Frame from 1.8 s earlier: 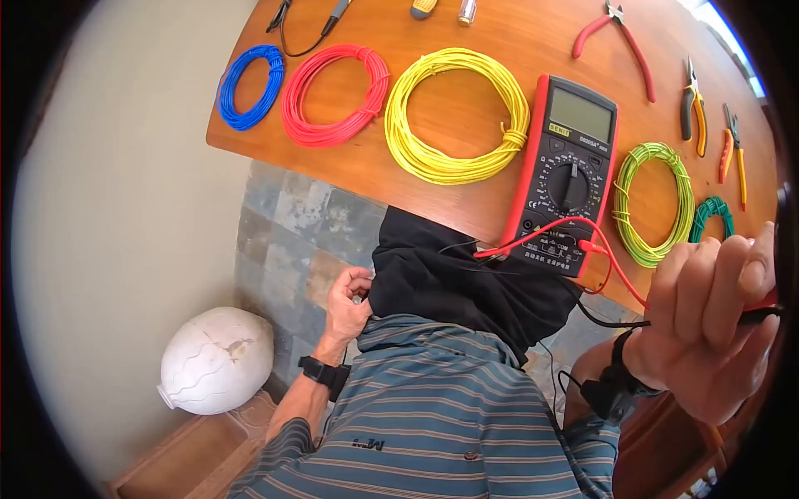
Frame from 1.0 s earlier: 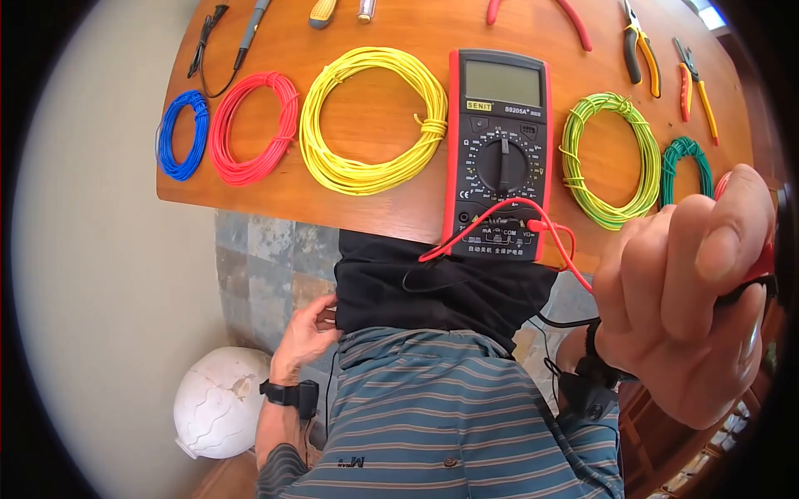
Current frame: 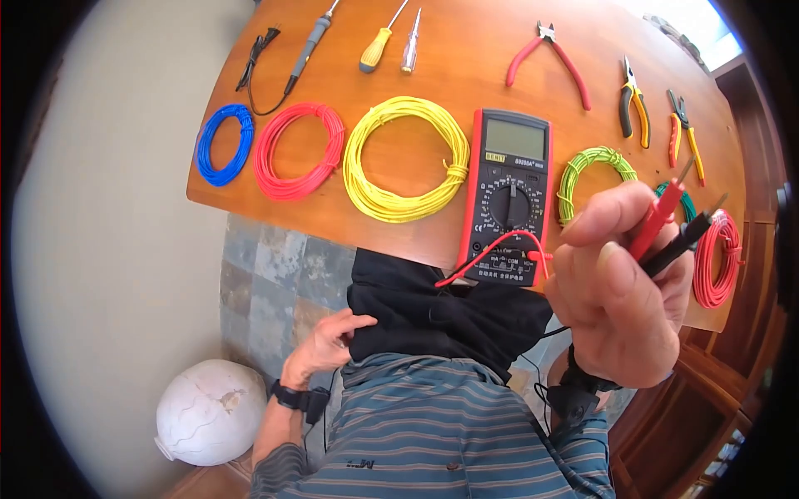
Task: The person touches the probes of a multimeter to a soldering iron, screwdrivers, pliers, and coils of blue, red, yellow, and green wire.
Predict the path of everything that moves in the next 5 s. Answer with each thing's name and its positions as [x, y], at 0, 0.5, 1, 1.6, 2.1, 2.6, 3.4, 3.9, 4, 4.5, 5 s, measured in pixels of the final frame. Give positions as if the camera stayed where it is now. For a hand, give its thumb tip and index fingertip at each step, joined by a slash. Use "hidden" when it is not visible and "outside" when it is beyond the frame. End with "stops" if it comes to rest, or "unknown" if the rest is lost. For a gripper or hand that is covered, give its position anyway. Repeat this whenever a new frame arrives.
red multimeter probe: [654, 221] [663, 252] [640, 295] [590, 273] [410, 267] [397, 238] [282, 214] [226, 201] [203, 201] [265, 19] [313, 13]
black multimeter probe: [674, 248] [680, 281] [660, 331] [620, 301] [430, 295] [404, 265] [605, 181] [714, 172] [715, 160] outside outside
left hand: [359, 343]/[371, 327] [356, 326]/[362, 316] [351, 323]/[358, 313] [356, 329]/[353, 325] [385, 360]/[376, 327] [405, 288]/[397, 258] [303, 239]/[307, 200] [237, 237]/[245, 197] [210, 234]/[213, 192] [254, 32]/[259, 21] [297, 22]/[298, 21]
right hand: [605, 242]/[571, 212] [631, 274]/[589, 236] [600, 313]/[563, 266] [527, 298]/[510, 262] [379, 289]/[358, 279] [380, 271]/[357, 241] [591, 208]/[533, 157] [721, 205]/[670, 144] [731, 196]/[674, 141] outside [369, 3]/[372, 4]

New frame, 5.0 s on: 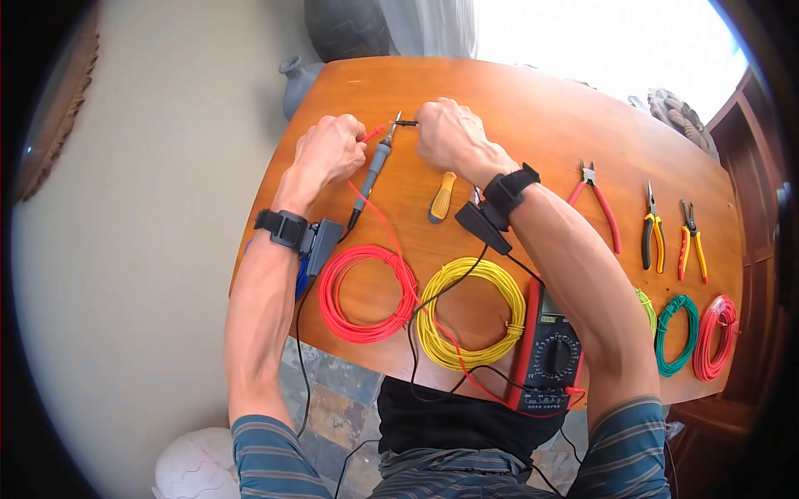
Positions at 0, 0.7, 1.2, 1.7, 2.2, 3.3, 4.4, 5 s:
red multimeter probe: [372, 133] [383, 140] [298, 119] [94, 208] hidden hidden [478, 141] [479, 144]
black multimeter probe: [408, 124] [415, 127] [455, 139] [542, 172] [707, 281] [621, 284] [426, 152] [419, 154]
left hand: [357, 143]/[355, 138] [366, 147]/[367, 145] [297, 139]/[306, 141] [115, 218]/[138, 196] [581, 344]/[568, 182] [584, 348]/[589, 253] [405, 157]/[414, 146] [395, 158]/[400, 149]
right hand: [432, 137]/[432, 135] [434, 140]/[437, 142] [510, 117]/[509, 126] unknown

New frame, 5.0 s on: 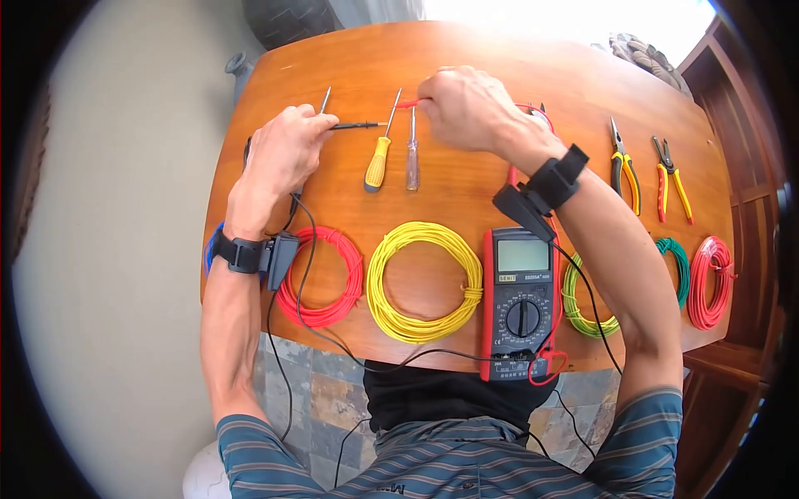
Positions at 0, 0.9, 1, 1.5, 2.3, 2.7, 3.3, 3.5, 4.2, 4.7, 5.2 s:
red multimeter probe: [411, 104] [465, 94] [481, 90] [562, 128] [648, 121] [637, 156] [682, 155] [683, 181] [685, 171] hidden [733, 280]
black multimeter probe: [350, 126] [391, 116] [391, 116] [498, 114] [584, 124] [612, 146] [640, 133] [658, 156] [665, 157] [733, 200] [722, 267]
left hand: [325, 134]/[330, 124] [369, 122]/[376, 114] [369, 123]/[375, 116] [472, 121]/[464, 118] [559, 130]/[538, 128] [599, 154]/[583, 152] [625, 139]/[609, 134] [646, 158]/[630, 154] [656, 160]/[638, 153] [728, 205]/[714, 194] [714, 263]/[711, 251]
right hand: [432, 107]/[439, 110] [491, 95]/[486, 100] [506, 94]/[507, 97] [579, 126]/[579, 130] [660, 120]/[660, 138] [649, 161]/[648, 166] [685, 163]/[681, 178] [684, 179]/[682, 190] [683, 181]/[681, 186] unknown

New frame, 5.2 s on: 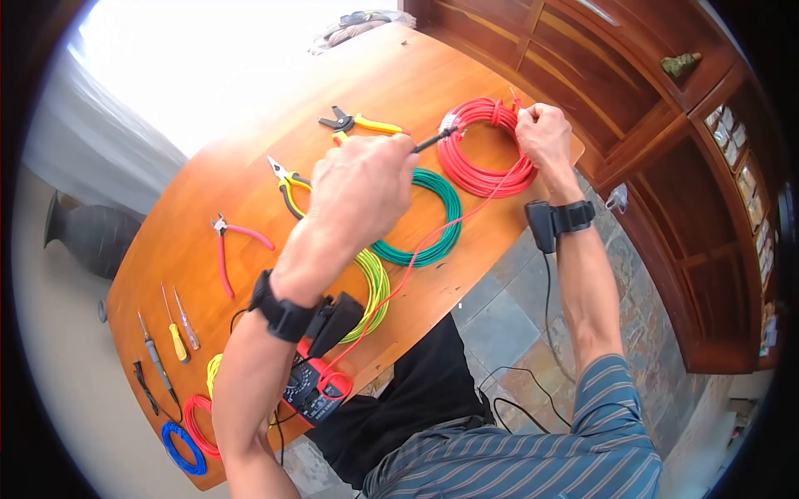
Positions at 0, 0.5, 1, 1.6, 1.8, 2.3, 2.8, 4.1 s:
red multimeter probe: [517, 107] [520, 112] [519, 114] [408, 179] [400, 187] [402, 188] [497, 105] [315, 267]
black multimeter probe: [431, 141] [450, 139] [443, 143] [358, 204] [350, 204] [349, 204] [243, 219] [274, 299]
left hand: [408, 154]/[402, 146] [429, 156]/[420, 159] [421, 161]/[411, 162] [337, 215]/[334, 215] [332, 220]/[328, 221] [328, 222]/[321, 227] [231, 246]/[228, 243] [265, 322]/[262, 322]
right hand: [521, 111]/[520, 125] [527, 121]/[525, 131] [526, 122]/[526, 132] [423, 185]/[428, 189] [416, 195]/[420, 194] [417, 195]/[419, 195] [498, 136]/[480, 139] [327, 277]/[333, 273]

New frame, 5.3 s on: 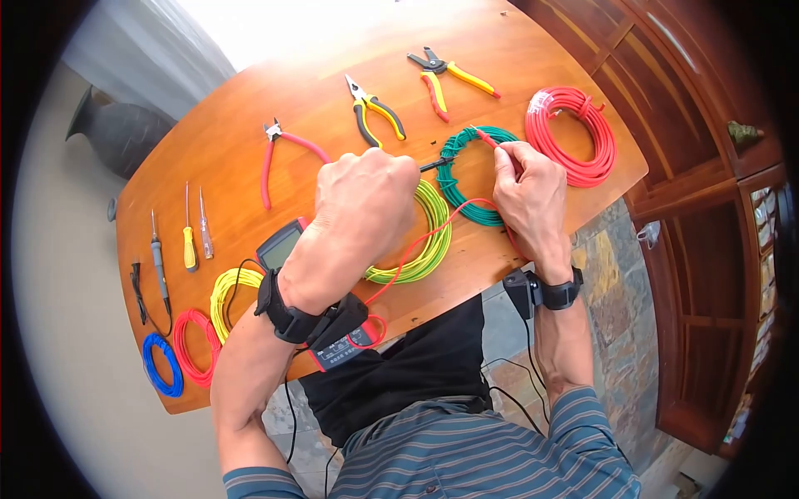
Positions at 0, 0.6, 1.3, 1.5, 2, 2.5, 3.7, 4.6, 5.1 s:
red multimeter probe: [489, 141] [508, 132] [380, 220] [342, 248] [266, 308] [264, 309] [191, 322] [212, 346] [225, 361]
black multimeter probe: [432, 166] [308, 126] hidden hidden [213, 335] [215, 333] [182, 350] [182, 353] [183, 371]
left hand: [402, 183]/[387, 189] [285, 160]/[278, 160] unknown

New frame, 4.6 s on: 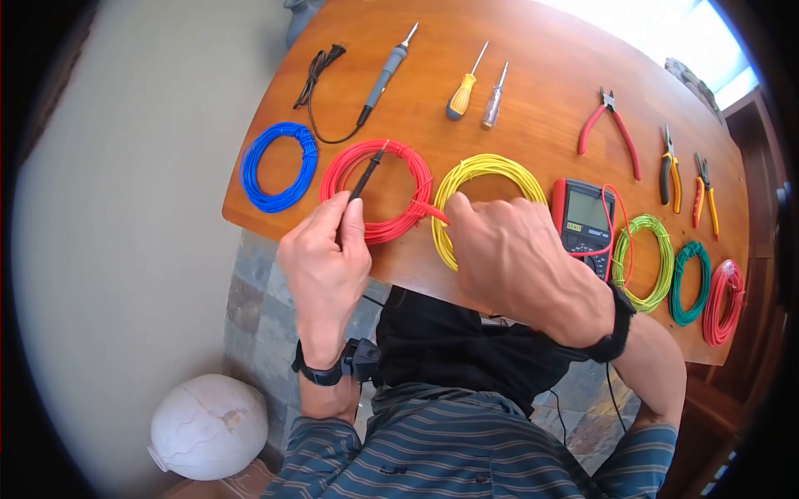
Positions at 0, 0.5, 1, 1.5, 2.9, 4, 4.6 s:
red multimeter probe: [433, 212] [436, 241] [431, 232] [368, 158] [301, 128] [464, 96] [396, 109]
black multimeter probe: [362, 181] [341, 200] [304, 207] [258, 180] [269, 156] [448, 106] [388, 137]
left hand: [357, 203]/[348, 198] [334, 227]/[328, 218] [301, 231]/[296, 225] [256, 197]/[255, 197] [270, 174]/[267, 179] [468, 286]/[451, 250] [452, 356]/[466, 333]
right hand: [468, 243]/[475, 233] [468, 275]/[475, 263] [468, 265]/[474, 256] [405, 176]/[417, 172] [328, 149]/[334, 143] [448, 209]/[476, 189] [456, 237]/[479, 214]

